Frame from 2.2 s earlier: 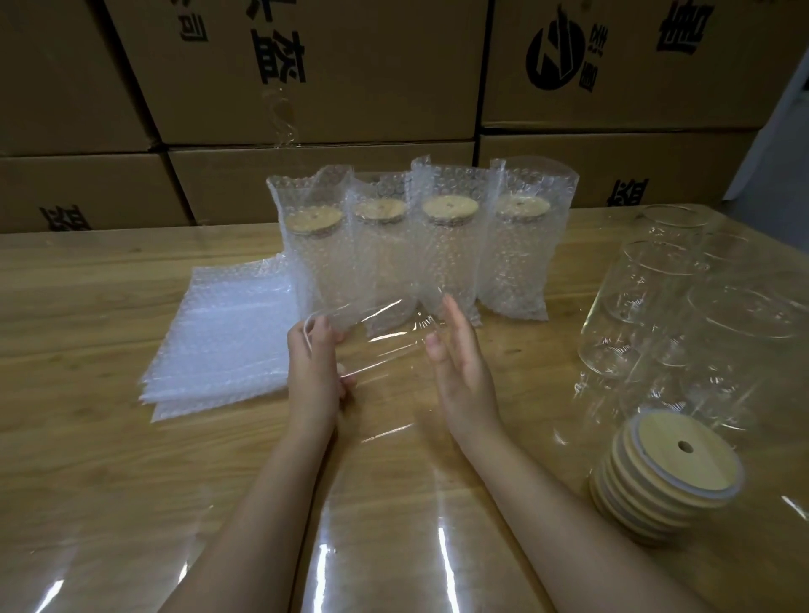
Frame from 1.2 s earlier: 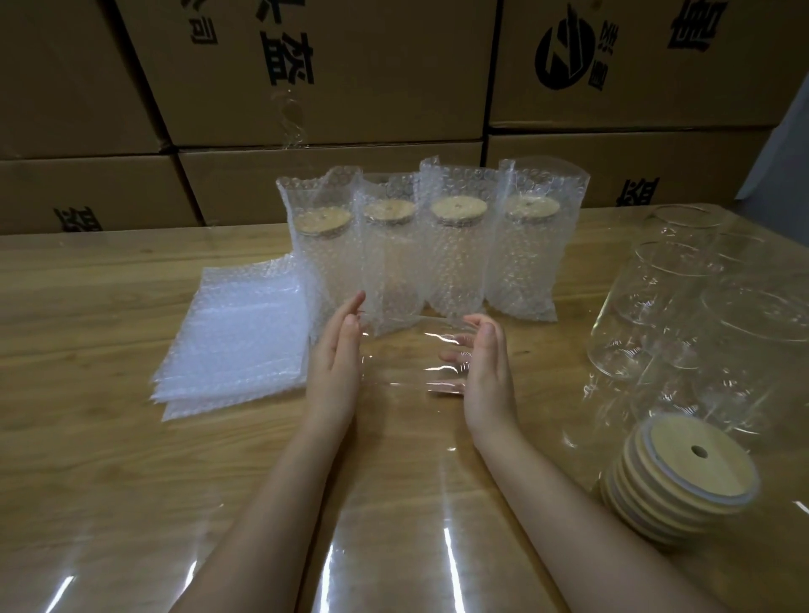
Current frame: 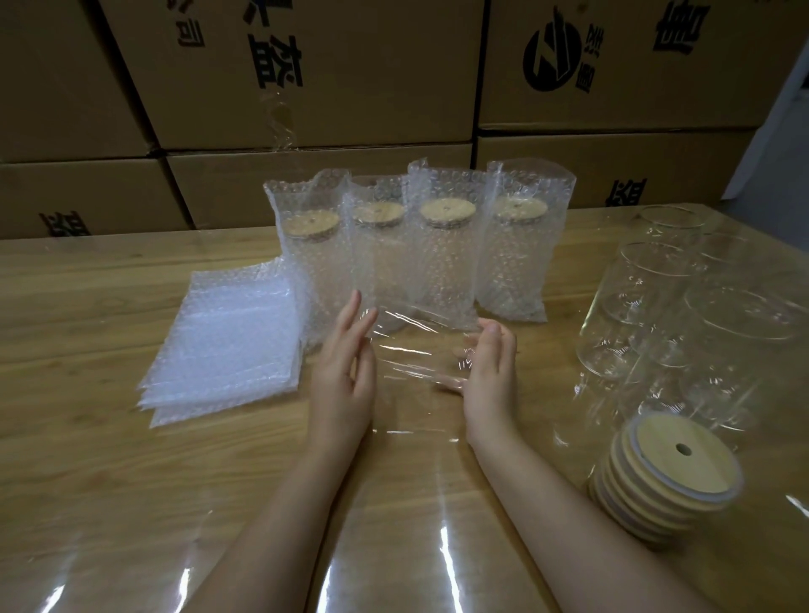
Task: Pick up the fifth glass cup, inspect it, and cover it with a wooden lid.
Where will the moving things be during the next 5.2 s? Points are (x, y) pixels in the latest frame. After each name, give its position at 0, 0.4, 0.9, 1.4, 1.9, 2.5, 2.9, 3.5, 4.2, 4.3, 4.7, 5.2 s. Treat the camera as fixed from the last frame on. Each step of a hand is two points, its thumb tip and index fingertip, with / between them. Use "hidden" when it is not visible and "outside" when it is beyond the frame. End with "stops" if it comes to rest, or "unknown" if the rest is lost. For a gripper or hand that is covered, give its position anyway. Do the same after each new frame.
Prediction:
clear glass cup: (422, 350) (420, 354) (431, 357) (393, 329) (385, 336) (425, 362) (419, 354) (406, 325) (435, 341) (440, 345) (446, 343) (398, 360)
left hand: (365, 340)/(371, 307) (380, 377)/(382, 310) (444, 388)/(415, 311) (409, 333)/(350, 287) (363, 330)/(353, 291) (414, 351)/(409, 301) (421, 342)/(434, 304) (453, 350)/(455, 307) (471, 358)/(412, 273) (476, 366)/(421, 275) (471, 375)/(444, 285) (456, 378)/(439, 299)
right hand: (486, 321)/(472, 319) (483, 320)/(464, 314) (497, 321)/(459, 309) (427, 327)/(407, 313) (372, 377)/(364, 335) (447, 320)/(461, 281) (448, 320)/(411, 313) (440, 331)/(397, 329) (417, 352)/(388, 346) (411, 381)/(403, 357) (412, 352)/(408, 349) (468, 318)/(447, 294)

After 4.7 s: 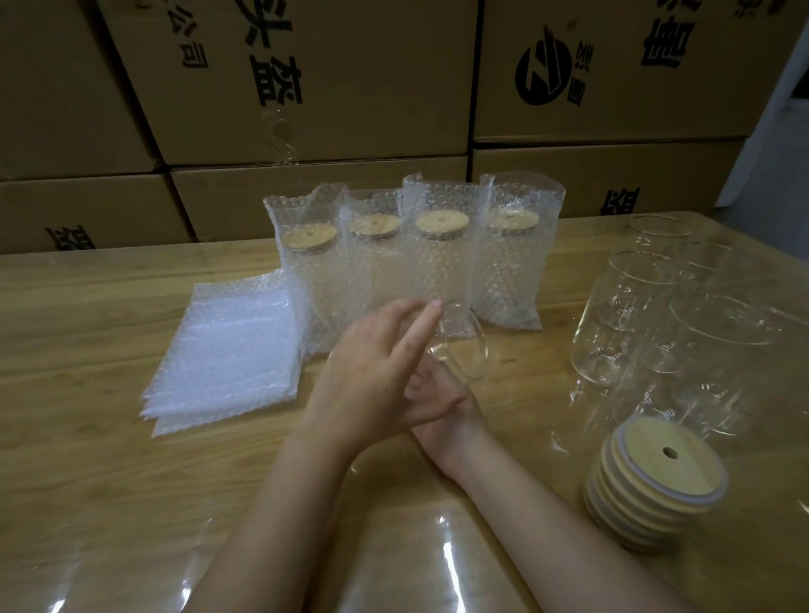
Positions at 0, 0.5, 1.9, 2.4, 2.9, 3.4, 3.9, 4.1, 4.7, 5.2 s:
clear glass cup: (440, 351) (394, 369) (406, 338) (401, 343) (395, 347) (400, 347) stops
round wooden lid: (670, 454) (670, 454) (670, 454) (511, 342) (384, 253) (392, 278) (405, 287) stops
left hand: (464, 382)/(436, 295) (450, 386)/(433, 309) (460, 346)/(441, 297) unknown
right hand: (408, 360)/(403, 357) (461, 326)/(441, 303) (388, 364)/(420, 316) unknown

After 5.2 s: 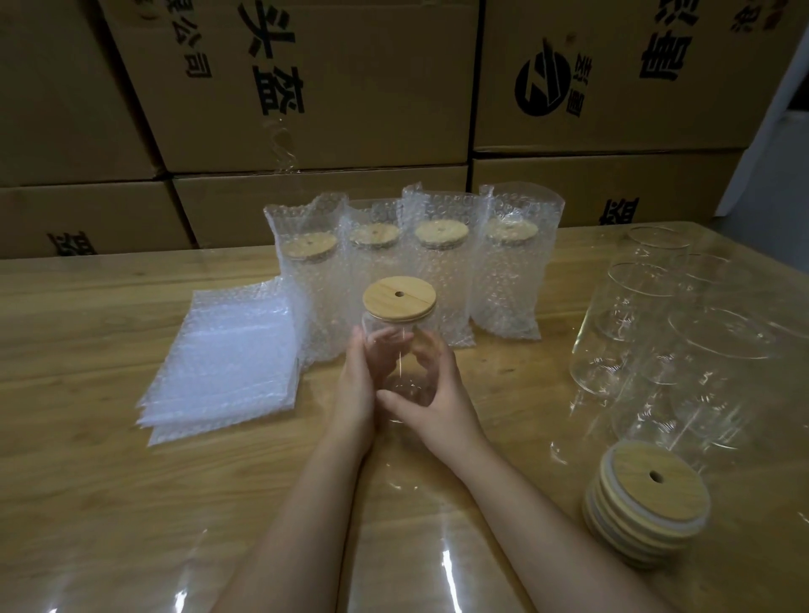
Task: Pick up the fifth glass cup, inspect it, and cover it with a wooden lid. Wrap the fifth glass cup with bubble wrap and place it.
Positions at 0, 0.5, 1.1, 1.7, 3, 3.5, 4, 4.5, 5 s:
clear glass cup: (403, 360) (401, 362) (393, 359) (391, 359) (391, 359) (384, 359) (376, 385) stops
bubble wrap bag: (225, 353) (225, 353) (225, 353) (223, 344) (214, 345) (255, 329) (292, 314) (324, 361) (377, 302)
left hand: (355, 324)/(406, 330) (339, 337)/(353, 348) (284, 398)/(276, 371) (240, 365)/(246, 361) (185, 303)/(184, 299) unknown
right hand: (379, 399)/(417, 334) (374, 398)/(418, 330) (377, 400)/(416, 331) (375, 401)/(416, 333) (376, 402)/(418, 333) (385, 382)/(422, 325) (404, 372)/(435, 321) (377, 390)/(393, 340) (426, 274)/(407, 280)

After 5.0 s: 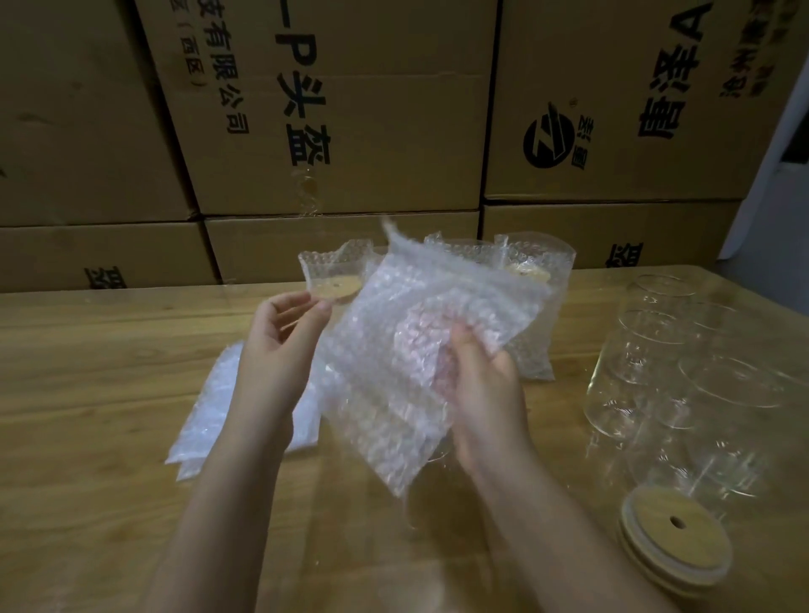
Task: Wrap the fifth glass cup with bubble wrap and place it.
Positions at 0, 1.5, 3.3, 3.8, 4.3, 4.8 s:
clear glass cup: (432, 442) (432, 442) (432, 442) (432, 442) (425, 396) (467, 246)
round wooden lid: (425, 338) (425, 338) (425, 338) (425, 338) (424, 341) (571, 225)
bubble wrap bag: (411, 348) (377, 342) (405, 434) (350, 405) (350, 410) (354, 399)
left hand: (322, 300)/(312, 293) (408, 346)/(377, 360) (407, 335)/(393, 344) (327, 322)/(329, 333) stops
right hand: (452, 320)/(433, 325) (398, 326)/(395, 345) (381, 373)/(361, 373) (404, 361)/(416, 333) (395, 387)/(424, 340) (508, 239)/(585, 217)

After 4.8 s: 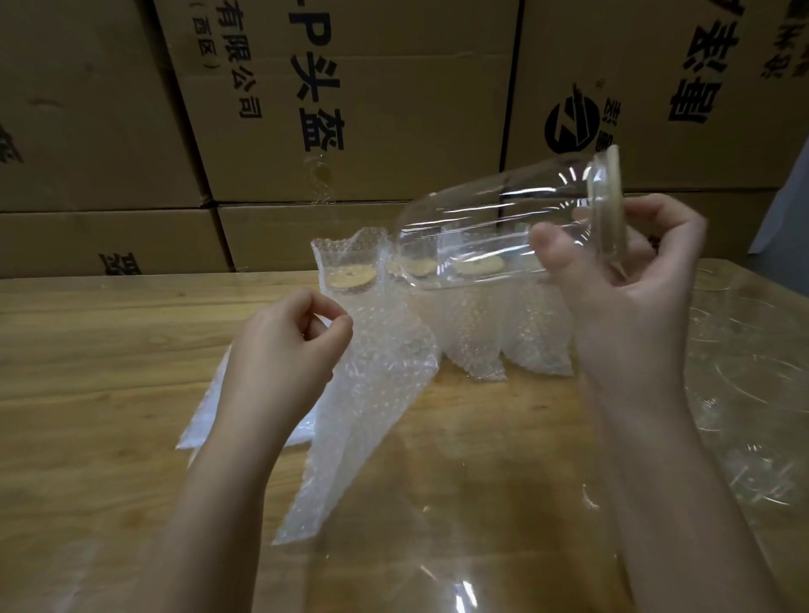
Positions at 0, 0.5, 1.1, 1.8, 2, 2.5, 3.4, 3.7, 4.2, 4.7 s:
clear glass cup: (503, 227) (438, 286) (466, 307) (448, 390) (437, 412) (433, 413) (433, 412) (431, 412) (423, 415) (419, 420)
round wooden lid: (611, 209) (535, 239) (528, 232) (448, 317) (438, 336) (439, 345) (438, 345) (430, 347) (427, 351) (423, 360)
bubble wrap bag: (367, 392) (362, 397) (406, 372) (431, 407) (427, 412) (427, 406) (428, 404) (421, 402) stops
left hand: (339, 318)/(345, 325) (334, 311)/(326, 325) (388, 304)/(382, 321) (393, 304)/(396, 313) (393, 316)/(395, 323) (387, 316)/(377, 305) (412, 366)/(410, 371) (381, 365)/(394, 363) (411, 385)/(413, 385) (400, 397)/(410, 396)
right hand: (538, 225)/(624, 201) (479, 265)/(527, 234) (461, 280)/(526, 225) (413, 389)/(441, 320) (399, 400)/(431, 338) (411, 360)/(431, 349) (503, 310)/(468, 312) (473, 337)/(435, 322) (490, 338)/(429, 302) (491, 351)/(479, 357)

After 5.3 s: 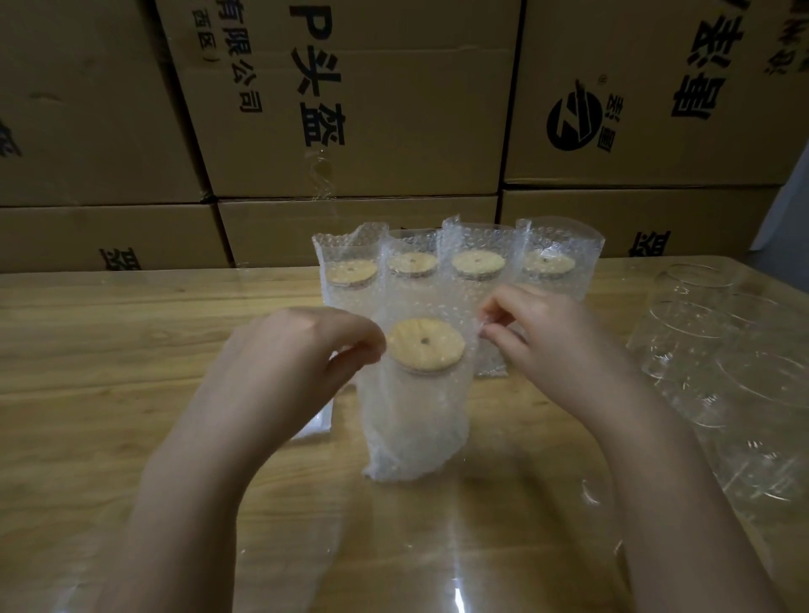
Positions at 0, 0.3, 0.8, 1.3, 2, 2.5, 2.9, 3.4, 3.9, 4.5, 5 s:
clear glass cup: (421, 404) (418, 398) (413, 421) (418, 407) (433, 402) (435, 419) (517, 279) (632, 220) (655, 194) (609, 308) (609, 313)
round wooden lid: (425, 343) (419, 334) (412, 359) (416, 336) (431, 338) (409, 362) (601, 189) (660, 169) (695, 148) (618, 260) (615, 266)
bubble wrap bag: (418, 389) (415, 379) (412, 408) (418, 388) (431, 383) (427, 413) (510, 257) (626, 206) (653, 180) (608, 297) (608, 302)
left hand: (372, 355)/(383, 353) (354, 319)/(360, 321) (345, 343)/(348, 343) (335, 304)/(340, 305) (360, 311)/(366, 304) (349, 375)/(355, 377) (371, 394)/(373, 377) (375, 393)/(372, 369) (377, 394)/(376, 372) stops
right hand: (478, 325)/(479, 324) (479, 312)/(481, 312) (472, 350)/(472, 352) (492, 303)/(490, 306) (402, 366)/(437, 227) (385, 421)/(398, 334) (539, 235)/(556, 186) (617, 189)/(671, 147) (653, 150)/(723, 122) (582, 271)/(609, 246) (581, 263)/(603, 245)

